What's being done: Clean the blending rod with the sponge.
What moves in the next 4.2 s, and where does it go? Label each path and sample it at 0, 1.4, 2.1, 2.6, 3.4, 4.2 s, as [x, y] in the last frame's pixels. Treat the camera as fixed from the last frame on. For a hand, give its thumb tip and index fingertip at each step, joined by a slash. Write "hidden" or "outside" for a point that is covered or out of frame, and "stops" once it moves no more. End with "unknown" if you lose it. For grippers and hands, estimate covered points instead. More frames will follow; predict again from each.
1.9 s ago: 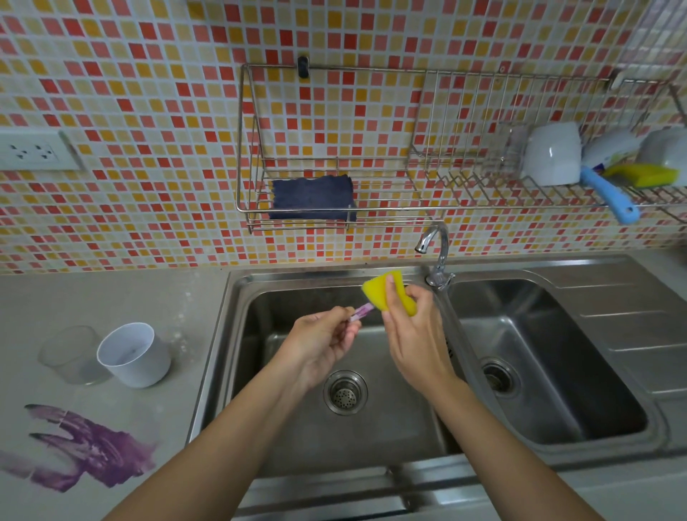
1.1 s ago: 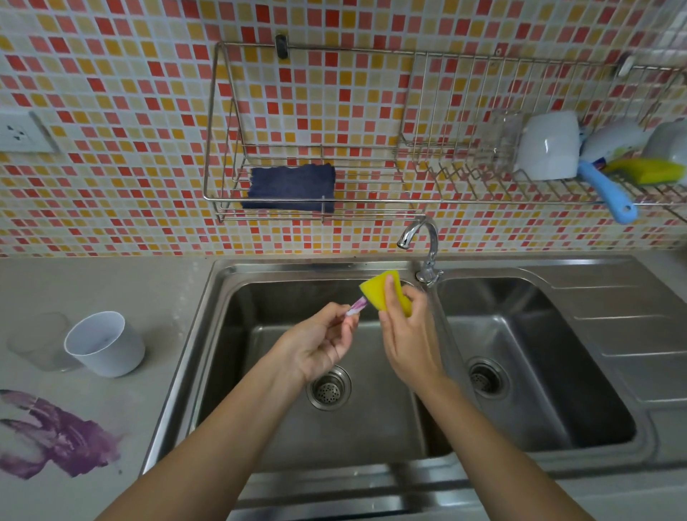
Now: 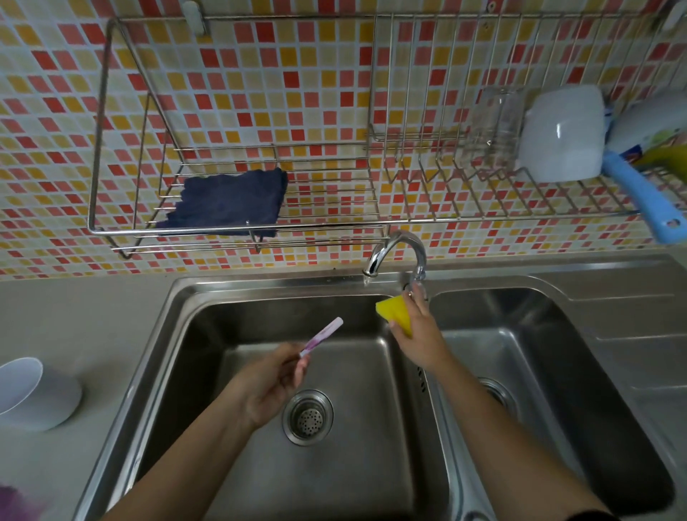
small white blending rod: [321, 336] [366, 307] [369, 317] [371, 307] [364, 307] [366, 303]
yellow sponge: [395, 313] [386, 298] [387, 319] [402, 298] [383, 292] [387, 289]
left hand: [305, 348]/[312, 351] [362, 306]/[369, 311] [365, 289]/[366, 287] [374, 303]/[368, 305] [355, 309]/[364, 312] [360, 306]/[359, 297]
right hand: [389, 320]/[403, 289] [382, 312]/[397, 280] [386, 331]/[399, 301] [402, 311]/[417, 282] [383, 308]/[396, 277] [382, 301]/[396, 273]

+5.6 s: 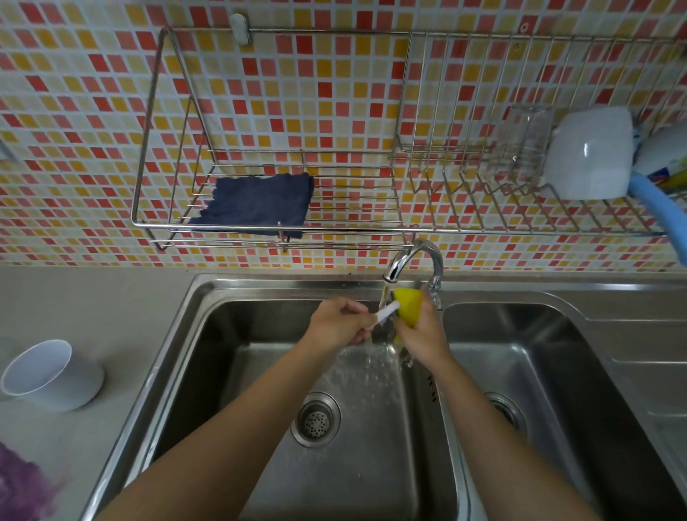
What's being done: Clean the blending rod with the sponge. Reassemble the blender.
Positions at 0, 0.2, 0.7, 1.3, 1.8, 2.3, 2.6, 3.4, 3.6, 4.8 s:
small white blending rod: [384, 314] [390, 303] [382, 300] [356, 317] [327, 313] [300, 313] [268, 311] [270, 380] [236, 374] [52, 368]
yellow sponge: [407, 307] [417, 304] [405, 320] [392, 325] [377, 336] [354, 264] [335, 185] [341, 191] stops
white blender body: [54, 375] [54, 375] [54, 375] [54, 375] [54, 375] [54, 375] [54, 375] [54, 375] [54, 375] [40, 381]
left hand: [372, 319]/[367, 315] [384, 319]/[383, 316] [384, 323]/[381, 318] [358, 337]/[353, 321] [337, 329]/[323, 314] [309, 328]/[297, 303] [281, 321]/[264, 282] [261, 372]/[271, 360] [222, 370]/[231, 355] [25, 355]/[49, 351]
right hand: [387, 313]/[419, 281] [404, 315]/[422, 282] [401, 335]/[411, 298] [392, 329]/[391, 318] [382, 318]/[375, 343] [361, 249]/[349, 197] [334, 179]/[340, 149] [305, 355]/[300, 353] [292, 394]/[289, 384] outside/[79, 355]

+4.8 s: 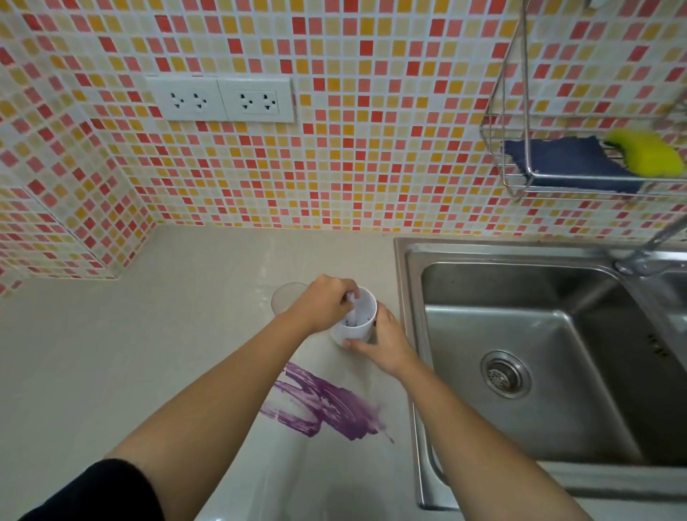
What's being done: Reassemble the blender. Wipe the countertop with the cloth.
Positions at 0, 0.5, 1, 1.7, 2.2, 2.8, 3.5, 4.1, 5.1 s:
small white blending rod: [351, 309] [352, 308] [363, 284] hidden hidden hidden hidden hidden hidden
white blender body: [354, 319] [352, 316] [378, 301] [356, 294] [352, 289] [349, 307] stops
clear blender cup: [288, 300] [288, 300] [315, 305] [343, 319] [349, 324] [351, 337] stops
dark blue cloth: [569, 164] [569, 164] [569, 164] [569, 164] [569, 164] [569, 164] [569, 164] [580, 162] [674, 61]
left hand: [346, 295]/[354, 294] [320, 288]/[327, 259] [328, 325]/[305, 275] [363, 329]/[340, 294] [361, 331]/[337, 298] [331, 338]/[323, 293] [550, 105]/[551, 86] [560, 144]/[523, 153] outside
right hand: [335, 341]/[360, 301] [341, 342]/[363, 301] [369, 331]/[392, 290] [362, 316]/[351, 247] [342, 292]/[350, 250] [338, 318]/[348, 275] [607, 130]/[598, 108] [667, 162]/[654, 150] [663, 69]/outside

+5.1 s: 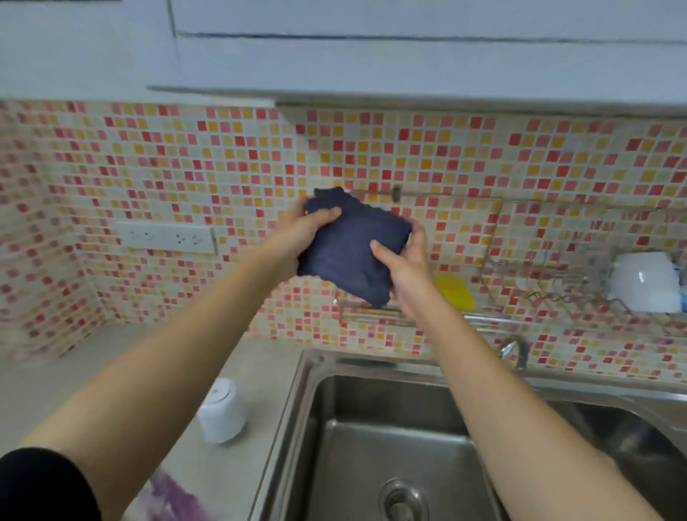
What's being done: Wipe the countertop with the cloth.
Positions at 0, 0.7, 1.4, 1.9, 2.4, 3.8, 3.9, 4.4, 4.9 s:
dark blue cloth: [353, 246] outside [67, 499] outside [73, 517] outside outside outside [135, 512]
left hand: [327, 211]/[322, 206] [11, 499]/[29, 469] [103, 493]/[117, 449] outside/[62, 504] [101, 492]/[117, 465] outside outside/[64, 516] outside outside/[166, 485]
right hand: [365, 248]/[388, 226] [66, 519]/[80, 473] [227, 479]/[251, 461] [233, 479]/[266, 452] [237, 479]/[267, 452] [236, 479]/[268, 453] [237, 478]/[268, 452] [250, 466]/[272, 442] [200, 439]/[235, 396]

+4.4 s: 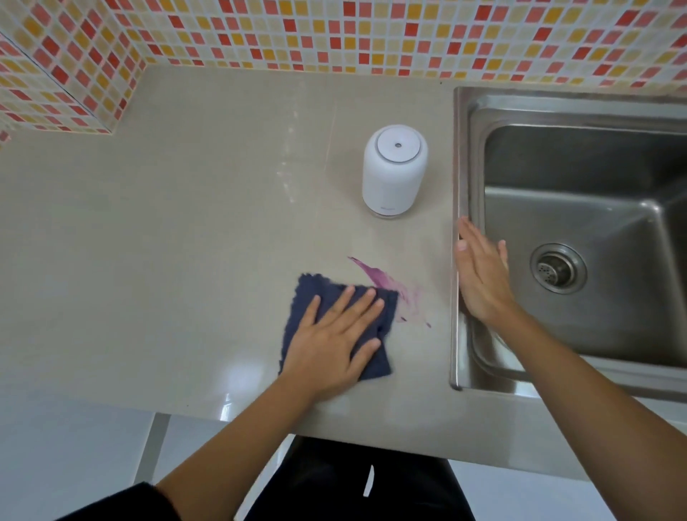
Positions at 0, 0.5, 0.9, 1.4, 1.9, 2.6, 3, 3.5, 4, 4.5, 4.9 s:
white blender body: [394, 170] [392, 166] [460, 77] [500, 97] [482, 108] [461, 75] [432, 89] [377, 124] [371, 129] stops
dark blue cloth: [339, 328] [316, 280] [368, 294] [367, 166] [278, 230] [303, 267] [380, 304] [300, 262] [230, 204] [181, 274] [388, 368]
left hand: [377, 323]/[379, 290] [341, 291]/[342, 257] [394, 330]/[409, 306] [414, 193]/[414, 161] [312, 259]/[315, 214] [337, 268]/[348, 243] [405, 331]/[417, 305] [335, 273]/[342, 248] [276, 199]/[270, 178] [219, 261]/[218, 235] [422, 398]/[425, 362]
right hand: [456, 239]/[461, 212] [374, 210]/[399, 155] [423, 132]/[469, 72] [455, 148]/[510, 90] [442, 156]/[498, 93] [420, 133]/[473, 68] [393, 141]/[442, 86] [353, 162]/[390, 117] [419, 214]/[438, 176] [446, 307]/[456, 265] [485, 332]/[473, 297]

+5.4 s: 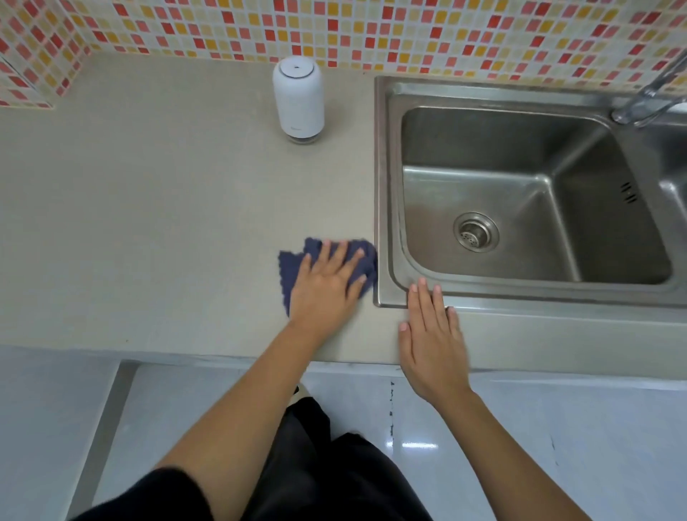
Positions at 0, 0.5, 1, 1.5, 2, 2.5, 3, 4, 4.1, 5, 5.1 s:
dark blue cloth: [326, 276] [341, 187] [298, 324] [257, 335] [23, 301] [28, 306] [252, 255] [368, 200] [419, 172] [614, 55] [647, 40]
left hand: [354, 286]/[352, 264] [364, 176]/[358, 160] [317, 321]/[318, 300] [277, 344]/[278, 319] [63, 276]/[61, 253] [57, 289]/[61, 269] [271, 263]/[279, 243] [393, 172]/[385, 154] [427, 156]/[419, 134] [577, 47]/outside [602, 32]/outside
right hand: [408, 322]/[417, 288] [407, 322]/[417, 286] [408, 321]/[418, 285] [339, 316]/[355, 280] [232, 295]/[257, 260] [230, 299]/[257, 262] [349, 277]/[382, 254] [497, 194]/[506, 177] [498, 184]/[495, 171] outside outside

